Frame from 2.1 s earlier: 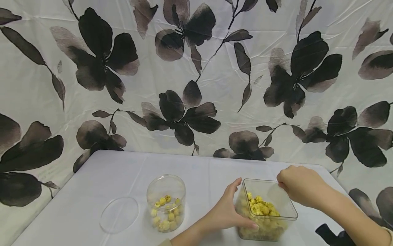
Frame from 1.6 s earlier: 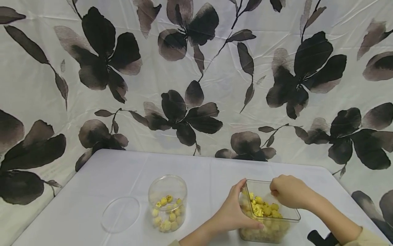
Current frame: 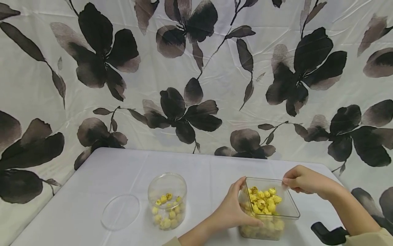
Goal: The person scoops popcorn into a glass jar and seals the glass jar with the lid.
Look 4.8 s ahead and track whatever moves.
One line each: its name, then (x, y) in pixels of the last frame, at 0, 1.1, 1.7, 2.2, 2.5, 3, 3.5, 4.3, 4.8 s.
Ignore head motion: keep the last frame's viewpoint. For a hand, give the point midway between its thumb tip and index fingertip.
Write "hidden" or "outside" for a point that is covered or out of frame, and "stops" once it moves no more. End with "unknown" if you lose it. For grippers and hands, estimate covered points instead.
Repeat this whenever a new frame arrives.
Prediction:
right hand: (274, 185) (275, 187) (277, 189) (278, 188) (278, 190) (278, 190) (281, 189) stops

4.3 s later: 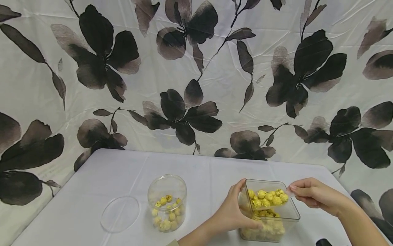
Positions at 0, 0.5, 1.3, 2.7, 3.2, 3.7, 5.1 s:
right hand: (282, 191) (284, 192) (282, 189) (289, 193) (291, 192) (292, 190) (290, 195)

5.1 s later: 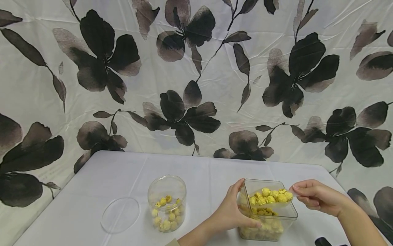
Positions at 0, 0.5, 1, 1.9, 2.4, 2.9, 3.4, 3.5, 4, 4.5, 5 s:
translucent plastic scoop: (273, 198) (274, 194) (275, 191) (273, 186) (270, 182) (267, 176) (255, 172) (252, 171) (233, 171) (207, 176) (190, 179)
left hand: (247, 196) (247, 195) (246, 194) (239, 187) (229, 185) (216, 179) (180, 177) (171, 177) (156, 185) (156, 191) (159, 192)
right hand: (284, 191) (286, 188) (286, 185) (285, 182) (285, 179) (282, 174) (270, 170) (268, 170) (248, 168) (223, 171) (205, 172)

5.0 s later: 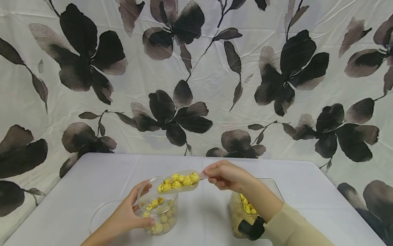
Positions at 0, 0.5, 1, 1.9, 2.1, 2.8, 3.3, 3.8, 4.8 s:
translucent plastic scoop: (181, 182) (172, 184) (168, 184) (185, 173) (192, 168) (211, 165) (225, 163) (238, 164) (263, 172)
left hand: (149, 196) (149, 196) (149, 197) (149, 196) (149, 196) (147, 195) (142, 188) (146, 177) (186, 183)
right hand: (196, 174) (186, 173) (180, 174) (200, 165) (210, 162) (229, 160) (241, 159) (254, 160) (279, 165)

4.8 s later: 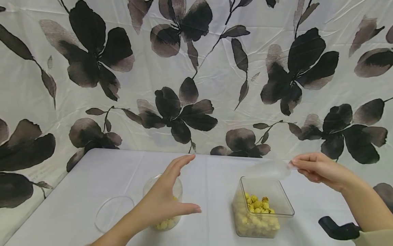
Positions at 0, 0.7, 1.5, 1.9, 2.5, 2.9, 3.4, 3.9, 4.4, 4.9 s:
translucent plastic scoop: (269, 171) (276, 180) (270, 194) (265, 201) (267, 200) (267, 200) (265, 199) (266, 198) stops
left hand: (192, 180) (231, 194) (243, 195) stops
right hand: (285, 165) (284, 168) (268, 187) (263, 195) (265, 189) (266, 187) stops

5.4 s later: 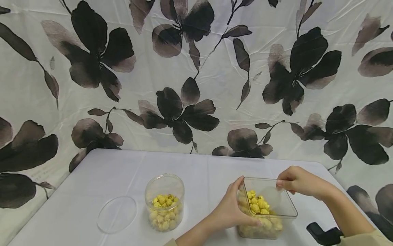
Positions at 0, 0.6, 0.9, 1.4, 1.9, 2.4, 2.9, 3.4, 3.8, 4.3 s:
right hand: (271, 186) (270, 185) (271, 186) (274, 189) (277, 194) (278, 195) (279, 194) (277, 192) stops

